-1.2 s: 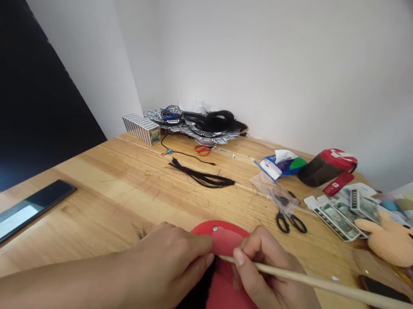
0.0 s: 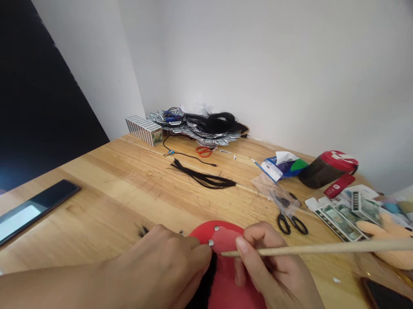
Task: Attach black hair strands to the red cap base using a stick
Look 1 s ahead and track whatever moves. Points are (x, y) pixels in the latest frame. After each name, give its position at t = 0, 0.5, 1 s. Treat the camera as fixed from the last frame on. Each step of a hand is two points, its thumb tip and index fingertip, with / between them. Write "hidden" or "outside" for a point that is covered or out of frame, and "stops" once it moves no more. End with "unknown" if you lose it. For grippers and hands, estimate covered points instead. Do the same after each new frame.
left hand: (195, 266)/(192, 289) (198, 254)/(196, 281) (210, 257)/(207, 280)

